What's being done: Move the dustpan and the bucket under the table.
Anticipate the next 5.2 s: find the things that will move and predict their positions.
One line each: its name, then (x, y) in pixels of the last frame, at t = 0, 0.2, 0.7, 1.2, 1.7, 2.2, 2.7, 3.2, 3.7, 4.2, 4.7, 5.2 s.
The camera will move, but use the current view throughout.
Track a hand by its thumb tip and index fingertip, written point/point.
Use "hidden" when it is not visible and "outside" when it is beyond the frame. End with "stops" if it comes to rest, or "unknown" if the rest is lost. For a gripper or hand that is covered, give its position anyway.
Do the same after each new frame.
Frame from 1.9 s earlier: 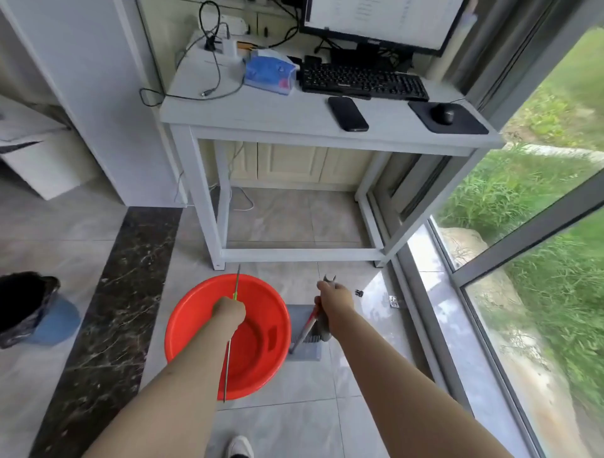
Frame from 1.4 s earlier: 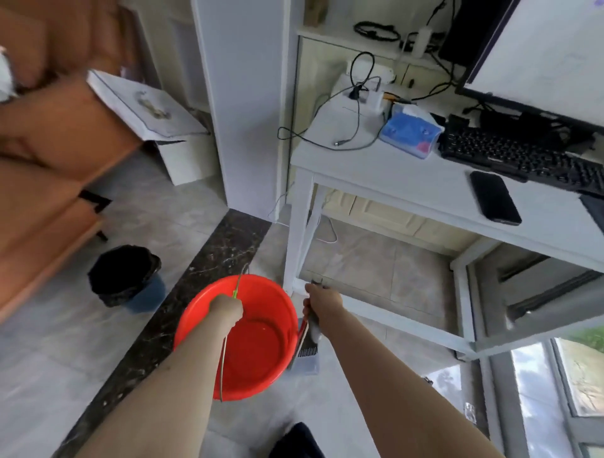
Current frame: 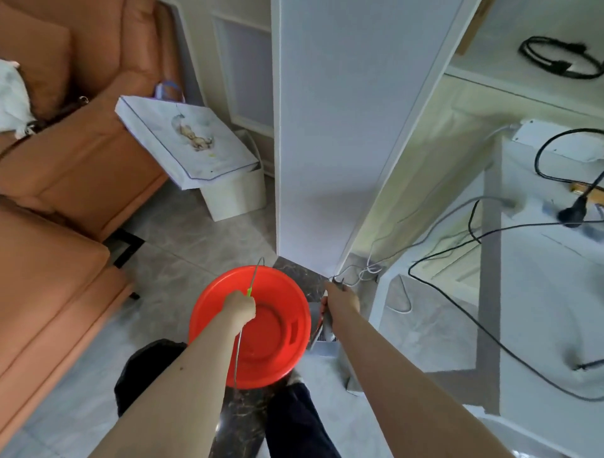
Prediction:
red plastic bucket: (252, 327) (253, 292) (263, 263) (267, 267) (270, 257) (277, 257) stops
gray long-handled dustpan: (322, 330) (316, 309) (317, 287) (322, 288) (323, 286) (324, 287) (322, 286) (321, 291) stops
left hand: (249, 298)/(248, 299) (248, 279)/(248, 284) (263, 260)/(260, 264) (266, 266)/(268, 265) (276, 258)/(276, 252) (295, 261)/(294, 252) (301, 251)/(305, 244) (301, 236)/(306, 230) (301, 221)/(304, 214) (321, 212)/(328, 208) (337, 230)/(338, 233) (341, 277)/(343, 277)
right hand: (325, 286)/(326, 288) (328, 257)/(327, 260) (329, 240)/(327, 242) (335, 245)/(331, 250) (340, 244)/(335, 249) (340, 244)/(340, 250) (337, 250)/(354, 252) (336, 240)/(340, 234) (335, 227)/(344, 226) (343, 217)/(348, 217) (364, 234)/(371, 237) (372, 327)/(380, 332)

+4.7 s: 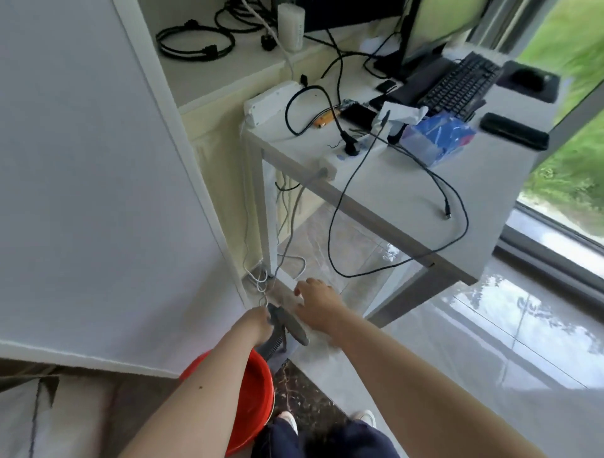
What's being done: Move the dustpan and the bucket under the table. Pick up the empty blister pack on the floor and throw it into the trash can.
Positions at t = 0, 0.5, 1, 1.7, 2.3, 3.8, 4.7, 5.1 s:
silver blister pack: (467, 241) (467, 241) (467, 241) (467, 241) (467, 241) (467, 241) (470, 241) (469, 253)
left hand: (268, 320)/(265, 318) (326, 340)/(321, 336) (512, 384)/(500, 381) (594, 331)/(579, 329) (591, 246)/(580, 246) (489, 230)/(492, 230) (454, 255)/(452, 253) (453, 252)/(453, 251)
right hand: (300, 300)/(299, 291) (393, 335)/(391, 327) (578, 392)/(566, 379) outside outside (513, 229)/(508, 230) (470, 250)/(469, 241) (475, 255)/(474, 253)

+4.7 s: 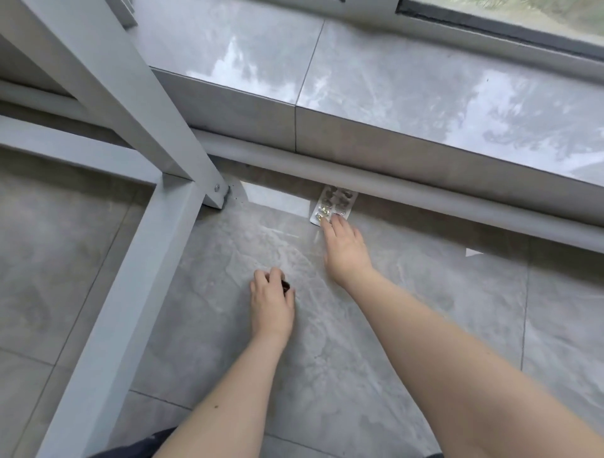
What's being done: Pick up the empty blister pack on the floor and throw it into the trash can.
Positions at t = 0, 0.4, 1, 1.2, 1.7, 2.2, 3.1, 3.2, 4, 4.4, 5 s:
silver blister pack: (333, 206) (336, 252) (340, 259) (342, 263) (435, 281) hidden hidden hidden hidden hidden hidden
small black hair clip: (282, 284) (298, 289) (310, 294) (308, 286) (374, 302) hidden hidden hidden hidden hidden hidden
left hand: (289, 288)/(282, 280) (280, 284)/(284, 271) (298, 264)/(300, 277) (291, 259)/(302, 281) (373, 265)/(372, 287) unknown
right hand: (333, 248)/(325, 213) (345, 264)/(344, 252) (332, 284)/(360, 247) (345, 264)/(356, 262) (450, 276)/(445, 284) unknown

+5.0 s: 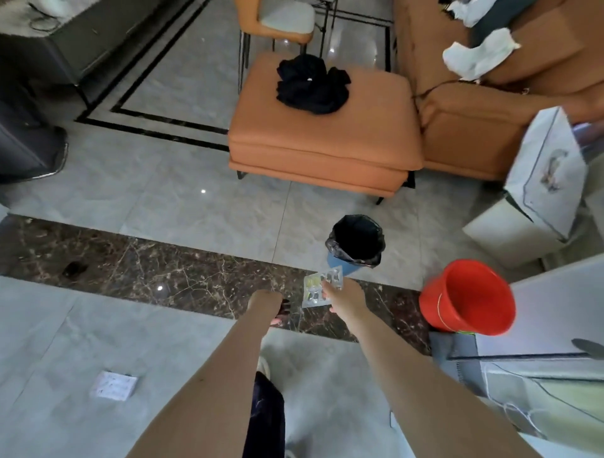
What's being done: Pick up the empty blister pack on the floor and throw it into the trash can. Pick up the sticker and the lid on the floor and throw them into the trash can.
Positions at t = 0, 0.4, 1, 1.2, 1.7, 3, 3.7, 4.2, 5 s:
silver blister pack: (322, 287) (364, 236) (404, 208) (397, 208) hidden hidden hidden hidden hidden
small black hair clip: (284, 307) (317, 241) hidden hidden hidden hidden hidden hidden hidden
left hand: (279, 303)/(288, 304) (309, 233)/(316, 233) (365, 201)/(364, 198) (367, 203)/(363, 201) (362, 212)/(366, 208) (249, 250)/(251, 245) (61, 384)/(58, 376) outside (70, 398)/(72, 397)
right hand: (320, 279)/(324, 295) (367, 228)/(366, 242) (411, 208)/(410, 211) (402, 210)/(402, 211) (389, 219)/(384, 222) (269, 225)/(269, 233) (68, 331)/(72, 338) (3, 331)/(8, 338) (58, 368)/(63, 370)

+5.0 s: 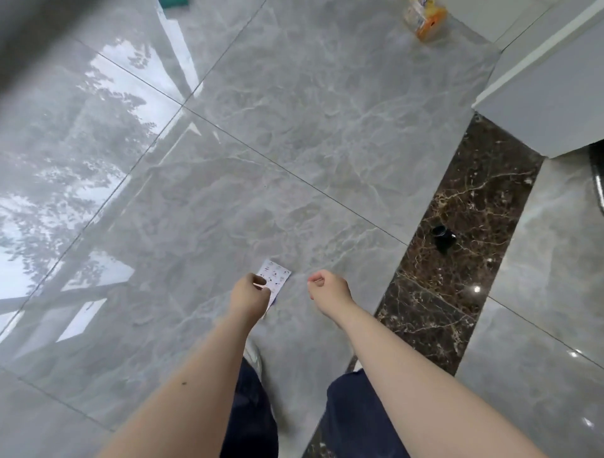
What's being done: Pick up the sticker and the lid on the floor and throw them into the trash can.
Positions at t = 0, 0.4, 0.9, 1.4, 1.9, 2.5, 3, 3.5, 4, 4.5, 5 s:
white sticker sheet: (272, 280) (272, 280) (272, 280) (272, 280) (254, 290) (274, 259) (326, 224) (383, 230) (378, 233) (372, 230) (365, 231)
black plastic lid: (443, 237) (443, 237) (443, 237) (443, 237) (443, 237) (443, 237) (443, 237) (437, 230) (415, 229) (379, 221) (369, 227)
left hand: (262, 290)/(265, 284) (268, 266)/(262, 254) (266, 233)/(270, 232) (260, 245)/(268, 247) (263, 255)/(276, 259) (280, 251)/(273, 252) (317, 213)/(317, 219) (373, 223)/(379, 226) (367, 225)/(373, 225) (356, 223)/(362, 225) (359, 217)/(356, 212)
right hand: (311, 282)/(306, 281) (283, 268)/(286, 257) (279, 249)/(287, 254) (263, 275)/(275, 271) (266, 286)/(276, 282) (292, 241)/(295, 243) (354, 219)/(354, 223) (432, 243)/(445, 224) (411, 238)/(423, 223) (375, 229)/(386, 220) (366, 235)/(372, 225)

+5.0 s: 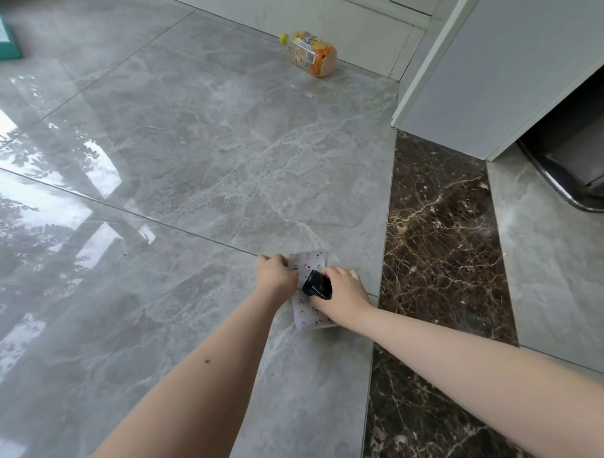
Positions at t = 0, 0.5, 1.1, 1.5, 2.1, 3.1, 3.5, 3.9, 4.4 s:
white sticker sheet: (310, 291) (299, 304) (251, 331) (165, 332) hidden hidden hidden hidden hidden
black plastic lid: (317, 284) (308, 284) (304, 260) hidden hidden hidden hidden hidden hidden
left hand: (294, 271)/(288, 264) (274, 286)/(277, 286) (176, 314)/(171, 295) unknown
right hand: (310, 296)/(317, 279) (298, 292)/(311, 281) (280, 286)/(307, 248) unknown

